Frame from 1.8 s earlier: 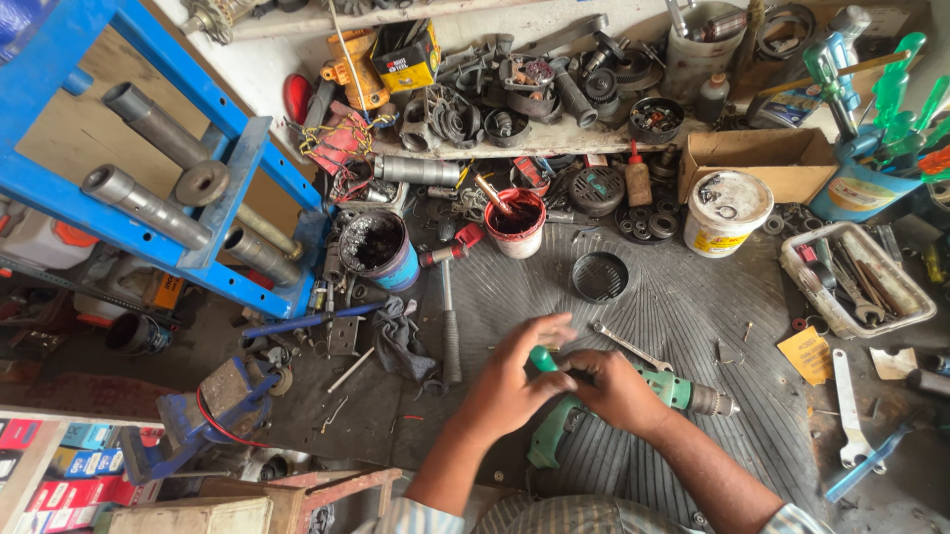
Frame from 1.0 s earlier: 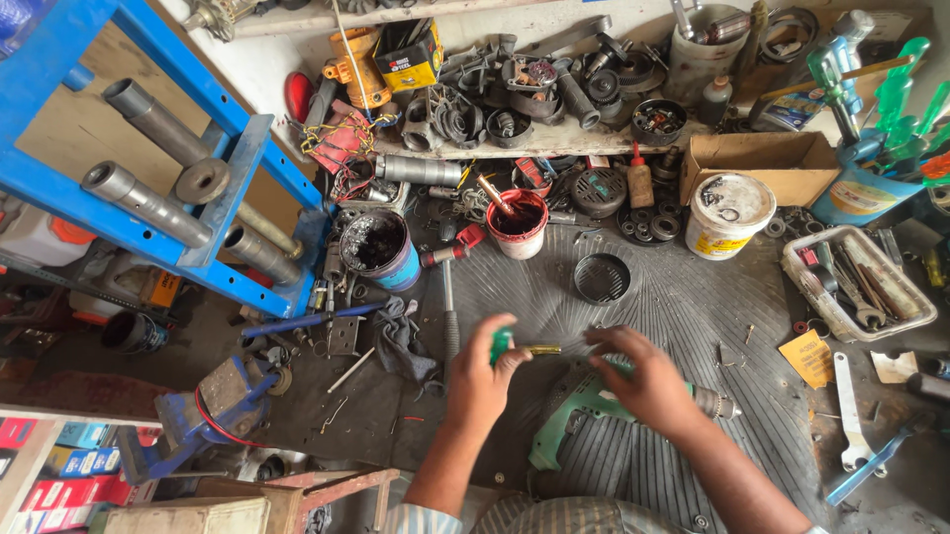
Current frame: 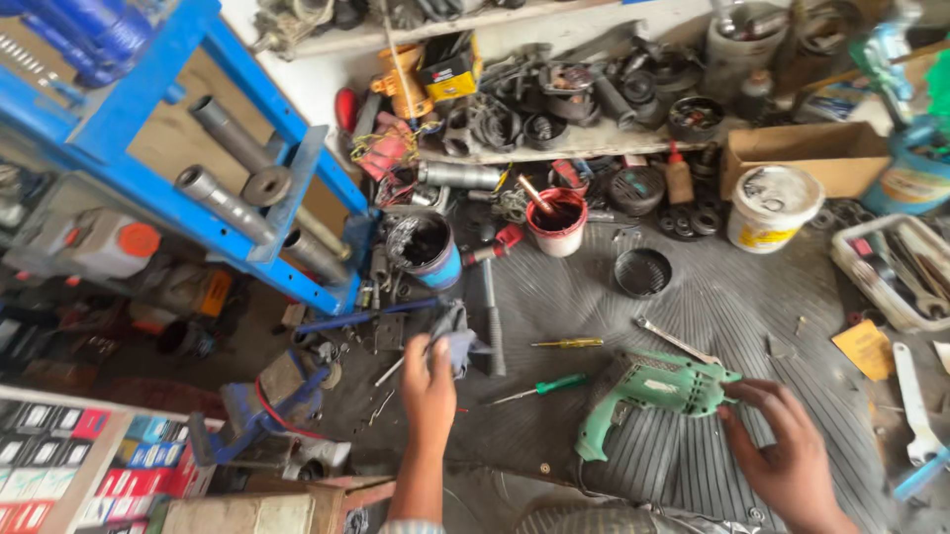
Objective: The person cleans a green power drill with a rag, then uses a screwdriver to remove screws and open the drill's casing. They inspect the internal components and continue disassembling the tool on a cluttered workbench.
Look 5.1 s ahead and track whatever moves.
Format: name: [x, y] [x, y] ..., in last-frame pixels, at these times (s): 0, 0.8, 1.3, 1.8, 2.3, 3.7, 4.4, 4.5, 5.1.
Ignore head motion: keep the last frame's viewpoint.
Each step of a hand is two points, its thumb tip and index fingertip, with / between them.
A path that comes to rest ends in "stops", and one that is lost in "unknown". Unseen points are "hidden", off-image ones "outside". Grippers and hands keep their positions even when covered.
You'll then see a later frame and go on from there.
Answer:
green corded power drill: [661, 386] [661, 386] [661, 386] [662, 396] hidden [706, 380] [734, 397] [737, 399] [673, 389]
green drill casing half: [653, 386] [653, 386] [653, 386] hidden hidden [707, 379] [688, 385] [685, 386] [670, 390]
dark grey rag: [453, 338] outside [606, 482] [616, 439] [688, 392] [667, 390] [740, 399] [715, 388] [616, 439]
left hand: [447, 347]/[441, 344] [488, 493]/[479, 457] [544, 444]/[541, 411] [640, 464]/[611, 399] [725, 334]/[684, 337] [677, 402]/[653, 336] [749, 399]/[736, 340] [720, 398]/[699, 338] [616, 479]/[593, 418]
right hand: [719, 416]/[726, 391] outside/[638, 532] [661, 458]/[687, 433] [672, 384]/[685, 382] [708, 396]/[710, 372] [744, 412]/[759, 356] [771, 425]/[770, 375] [763, 419]/[766, 375] [753, 420]/[758, 378]

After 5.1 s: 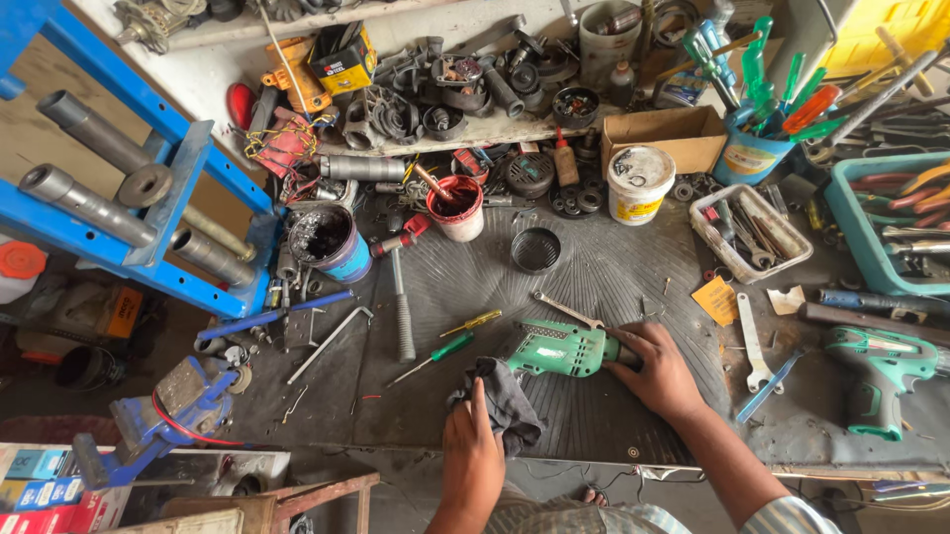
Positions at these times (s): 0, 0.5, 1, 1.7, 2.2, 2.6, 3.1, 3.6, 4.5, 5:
green corded power drill: [557, 352] [569, 379] [564, 352] [532, 320] [561, 393] [572, 371] [583, 382] [574, 358] [570, 355] [595, 342]
green drill casing half: [549, 352] [563, 379] hidden hidden [552, 392] [566, 370] [576, 382] [568, 357] [565, 353] [592, 342]
dark grey rag: [502, 400] [500, 371] [527, 358] [592, 365] [442, 345] [426, 327] stops
left hand: [501, 436]/[477, 383] [484, 360]/[474, 325] [530, 376]/[511, 324] [602, 386]/[588, 356] [425, 371]/[425, 342] [498, 414]/[488, 399] [513, 461]/[493, 449] [489, 428]/[474, 423] [489, 429]/[473, 421] [591, 389]/[599, 320]
right hand: [608, 367]/[610, 330] [618, 391]/[606, 351] [579, 384]/[591, 316] [611, 382]/[624, 313] [597, 426]/[600, 374] [619, 406]/[605, 355] [527, 449]/[493, 425] [506, 423]/[479, 404] [509, 421]/[485, 408] unknown

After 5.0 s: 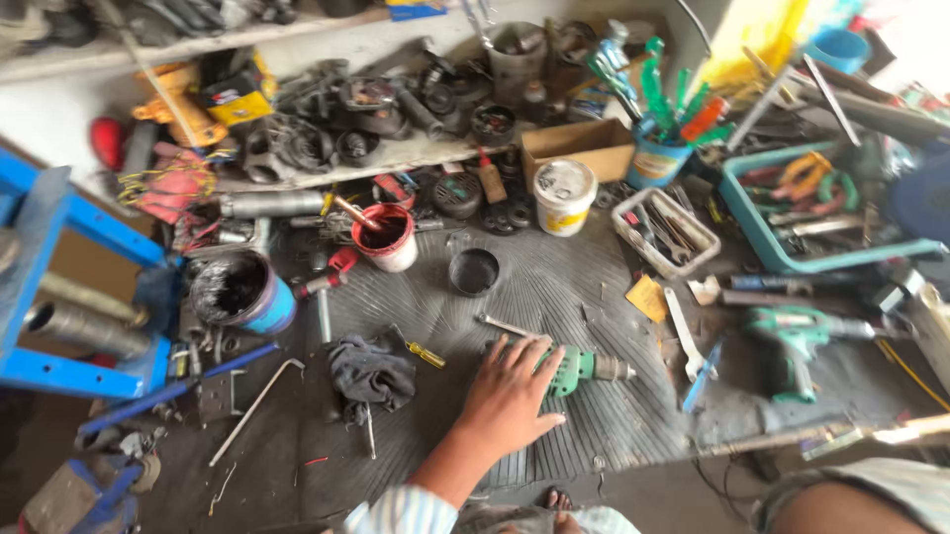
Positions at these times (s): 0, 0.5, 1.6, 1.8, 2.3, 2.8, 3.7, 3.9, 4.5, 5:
green corded power drill: [558, 368] [553, 367] [572, 354] [569, 355] [568, 356] [559, 361] [533, 369] [530, 363] [517, 364] [511, 366]
green drill casing half: [555, 368] [549, 366] [570, 351] [568, 355] [566, 354] [556, 360] [512, 338] [460, 345] [367, 345] [367, 345]
left hand: [563, 418]/[561, 346] [548, 404]/[553, 343] [572, 385]/[571, 323] [563, 388]/[563, 329] [559, 385]/[565, 324] [546, 391]/[552, 331] [537, 351]/[539, 304] [466, 376]/[470, 304] [466, 394]/[456, 371] [464, 396]/[457, 371]

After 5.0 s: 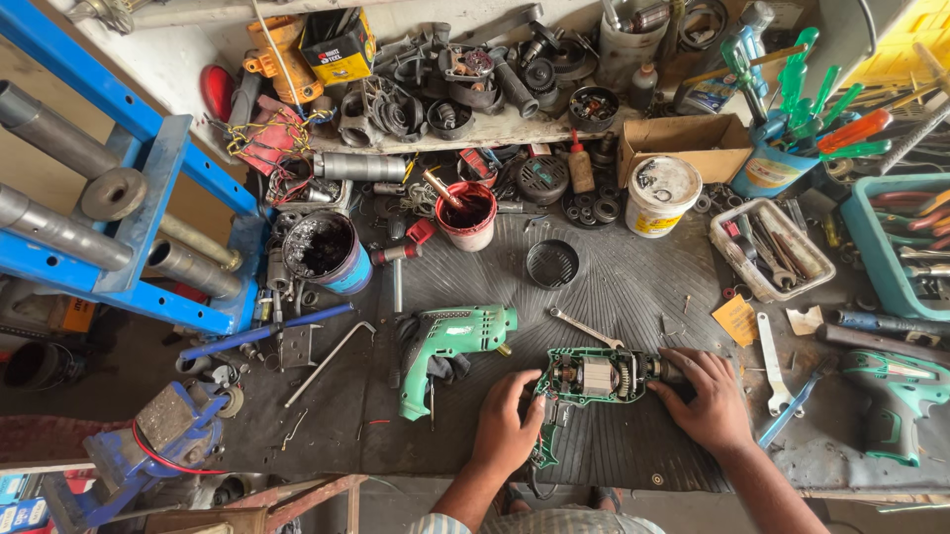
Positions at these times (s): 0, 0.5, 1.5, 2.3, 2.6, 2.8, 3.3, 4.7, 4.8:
small yellow screwdriver: [502, 347] [502, 347] [502, 347] [502, 347] [502, 345] [509, 358] [531, 392] stops
left hand: [541, 400]/[537, 374] [530, 391]/[533, 372] [541, 393]/[538, 381] [513, 375]/[519, 350] [501, 354]/[505, 343] [508, 365]/[495, 347] [524, 403]/[527, 385] stops
right hand: [653, 386]/[665, 348] [654, 386]/[667, 349] [655, 387]/[670, 349] [655, 387]/[670, 349] [656, 388]/[670, 348] [661, 397]/[674, 358] [574, 410]/[571, 396] [565, 400]/[567, 387] [565, 401]/[567, 388]

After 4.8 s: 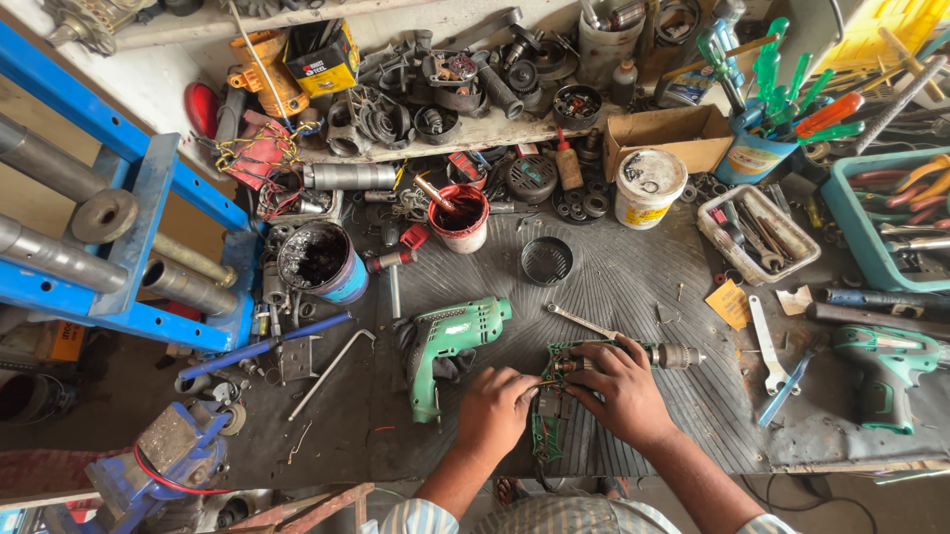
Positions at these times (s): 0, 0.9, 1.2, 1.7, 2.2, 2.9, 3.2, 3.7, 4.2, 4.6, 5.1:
small yellow screwdriver: [540, 384] [534, 381] [537, 382] [518, 374] [528, 391] [533, 416] [538, 358] [548, 358] [557, 359] stops
left hand: [533, 392]/[536, 381] [536, 388]/[531, 379] [536, 390]/[533, 379] [536, 386]/[524, 364] [548, 402]/[538, 382] [549, 421]/[548, 392] [537, 364]/[531, 357] [549, 362]/[547, 366] [551, 363]/[551, 356] stops
right hand: [570, 393]/[572, 379] [572, 391]/[572, 375] [574, 391]/[571, 371] [572, 391]/[567, 363] [568, 392]/[566, 375] [578, 384]/[579, 363] [578, 359]/[578, 345] [592, 358]/[590, 350] stops

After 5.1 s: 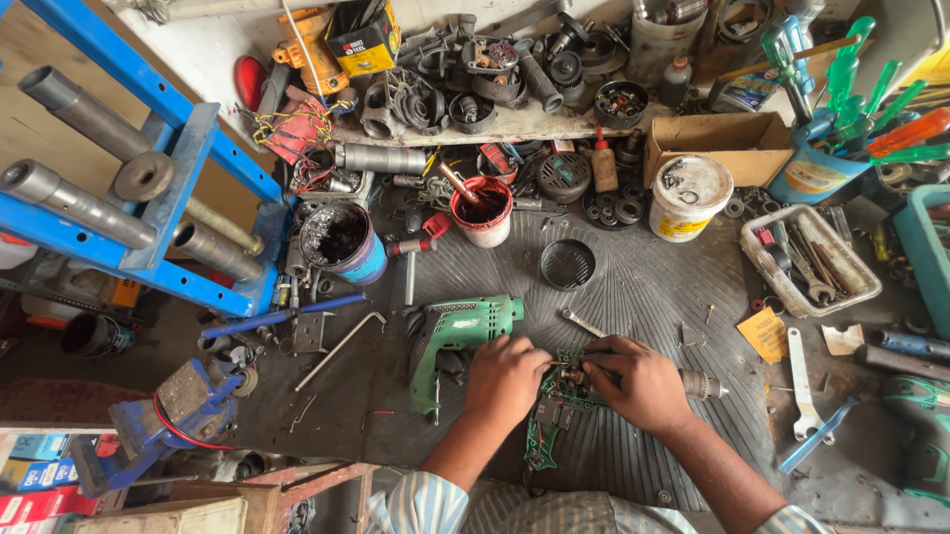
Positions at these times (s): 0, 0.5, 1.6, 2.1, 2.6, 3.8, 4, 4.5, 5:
green corded power drill: [573, 381] [587, 381] [580, 383] [594, 385] [608, 386] [613, 386] [636, 392] [638, 389] [638, 385]
small yellow screwdriver: [552, 363] hidden [547, 364] [530, 361] [571, 361] [568, 336] stops
left hand: [546, 365]/[545, 362] [562, 379]/[555, 371] [545, 366]/[551, 360] [550, 366]/[547, 347] [587, 364]/[569, 350] [564, 360]/[571, 336] [643, 431]/[637, 364] [638, 426]/[641, 354] [640, 421]/[644, 348]
right hand: [588, 370]/[588, 361] [589, 371]/[589, 361] [594, 366]/[590, 357] [640, 344]/[624, 335] [707, 374]/[697, 352] [669, 419]/[682, 363] [662, 418]/[682, 368] [657, 420]/[665, 360] [660, 408]/[661, 356]

